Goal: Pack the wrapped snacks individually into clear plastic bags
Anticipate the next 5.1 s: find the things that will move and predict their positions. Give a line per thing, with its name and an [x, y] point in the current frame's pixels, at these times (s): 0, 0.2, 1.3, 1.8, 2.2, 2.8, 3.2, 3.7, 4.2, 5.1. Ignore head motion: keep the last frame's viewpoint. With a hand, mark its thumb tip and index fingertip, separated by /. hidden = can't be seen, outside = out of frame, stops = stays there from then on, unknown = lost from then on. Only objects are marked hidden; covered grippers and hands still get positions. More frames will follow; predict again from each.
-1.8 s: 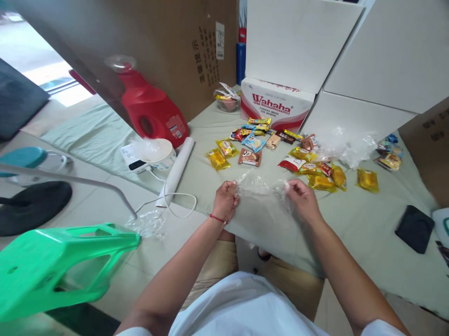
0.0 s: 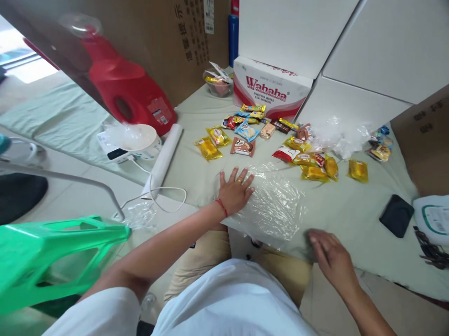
yellow snack bars: [288, 124] [288, 124] [281, 120] [257, 115] [273, 104] [267, 150] [263, 186] [261, 189] [258, 190] [256, 190]
left hand: [252, 188]/[255, 176] [254, 187]/[250, 173] [252, 184]/[255, 171] [252, 184]/[254, 171] [251, 184]/[254, 172] [251, 184]/[253, 171] [244, 184]/[247, 173] [238, 189]/[242, 175] stops
right hand: [311, 242]/[303, 232] [294, 211]/[293, 194] [288, 130]/[291, 125] [263, 124]/[265, 119] [272, 115]/[278, 110] unknown

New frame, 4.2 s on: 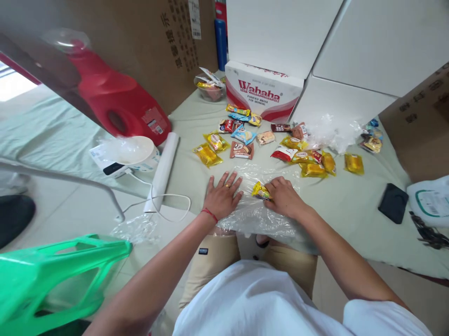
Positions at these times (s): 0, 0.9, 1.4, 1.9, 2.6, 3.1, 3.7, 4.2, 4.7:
clear plastic film sheet: [257, 205] [257, 205] [257, 205] [257, 205] [261, 203] [257, 186] [262, 190] [251, 190] [252, 189]
yellow snack bars: [261, 191] [259, 192] [273, 190] [250, 192] [260, 192] [260, 192] [266, 192] [254, 195] [250, 190]
left hand: [241, 192]/[244, 178] [241, 192]/[243, 178] [241, 192]/[243, 178] [239, 190]/[241, 176] [227, 239]/[237, 225] [230, 179]/[227, 183] [248, 191]/[257, 189] [245, 195]/[256, 192] [240, 175]/[230, 174]
right hand: [265, 201]/[264, 189] [261, 201]/[262, 190] [275, 198]/[277, 190] [255, 199]/[255, 188] [284, 235]/[280, 227] [287, 185]/[285, 190] [261, 171]/[262, 163] [265, 196]/[250, 190] [261, 204]/[251, 202]

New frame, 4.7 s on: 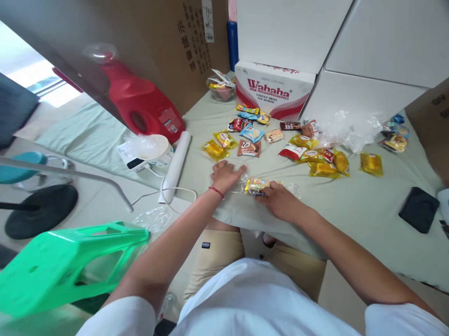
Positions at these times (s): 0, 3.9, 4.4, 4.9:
clear plastic bowl: [222, 91] [216, 87] [215, 95] [243, 116]
white snack sachet: hidden [216, 83] [222, 116] [247, 142]
left hand: [247, 173]/[237, 172] [225, 111]/[228, 107] [209, 96]/[201, 96] [229, 118]/[230, 126]

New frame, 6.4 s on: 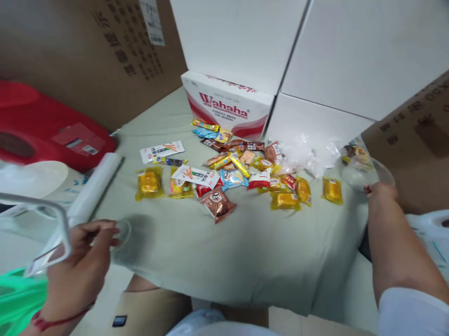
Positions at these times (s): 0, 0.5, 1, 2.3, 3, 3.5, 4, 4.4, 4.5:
clear plastic bowl: [368, 175] [361, 169] [356, 162] stops
crumpled wad of clear plastic: [307, 155] [307, 155] [307, 155] [307, 155] [306, 161] [325, 158] [299, 181] [317, 191] [319, 193]
yellow cake packet: [149, 183] [166, 169] [225, 159] [213, 147] stops
yellow cake packet with white label: [180, 186] [180, 186] [221, 178] [203, 164] stops
white snack sachet: [196, 175] [196, 175] [196, 175] [233, 172] stops
white snack sachet: [162, 151] [162, 151] [190, 144] [194, 143] stops
yellow cake packet: [285, 201] [285, 201] [285, 201] hidden [261, 196] stops
yellow cake packet: [304, 190] [304, 190] [304, 190] hidden [273, 180] stops

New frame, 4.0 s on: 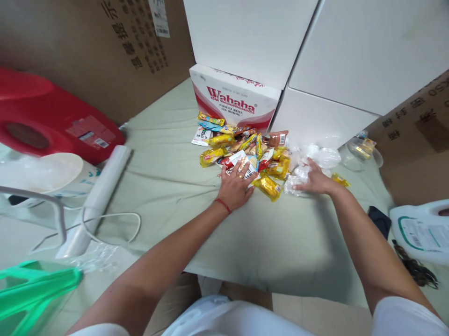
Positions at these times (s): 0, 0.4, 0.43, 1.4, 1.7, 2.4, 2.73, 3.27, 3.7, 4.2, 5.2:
crumpled wad of clear plastic: [303, 175] [319, 184] [321, 186] [321, 216] [228, 222] [5, 160] [61, 175] [51, 173] [60, 166] [57, 167] [51, 168]
left hand: [253, 186]/[258, 175] [253, 187]/[258, 175] [253, 187]/[258, 175] [263, 197]/[259, 172] [252, 232]/[242, 193] [49, 160]/[9, 137] [99, 162]/[77, 149] [78, 174]/[66, 149] [87, 185]/[92, 165] [101, 174]/[100, 141] [238, 236]/[231, 239]
right hand: [294, 186]/[301, 170] [317, 192]/[318, 168] [320, 195]/[321, 168] [312, 220]/[313, 197] [228, 234]/[231, 199] [245, 220]/[245, 216] [246, 222]/[242, 216] [246, 225]/[241, 220] [245, 227]/[240, 223] [281, 213]/[275, 210] [244, 253]/[249, 250]

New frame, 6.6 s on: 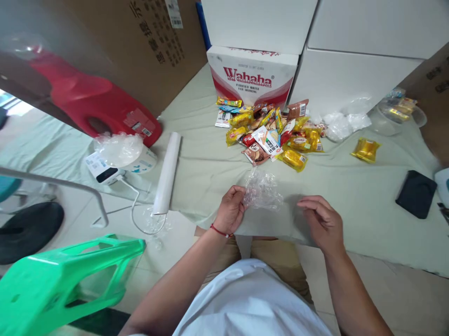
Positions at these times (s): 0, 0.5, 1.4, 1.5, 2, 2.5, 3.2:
clear plastic film piece: [262, 189] [263, 194] [280, 204] [280, 204] [263, 187] [276, 187] [272, 188]
left hand: [249, 189]/[244, 194] [243, 187]/[241, 197] [252, 197]/[247, 197] [250, 196]/[245, 199] [226, 178]/[217, 172] [276, 199]/[275, 198] [262, 187]/[266, 195]
right hand: [302, 209]/[294, 205] [282, 195]/[282, 197] [316, 192]/[319, 193] [320, 190]/[322, 191] [308, 186]/[313, 175] [315, 186]/[318, 178] [276, 191]/[275, 189]

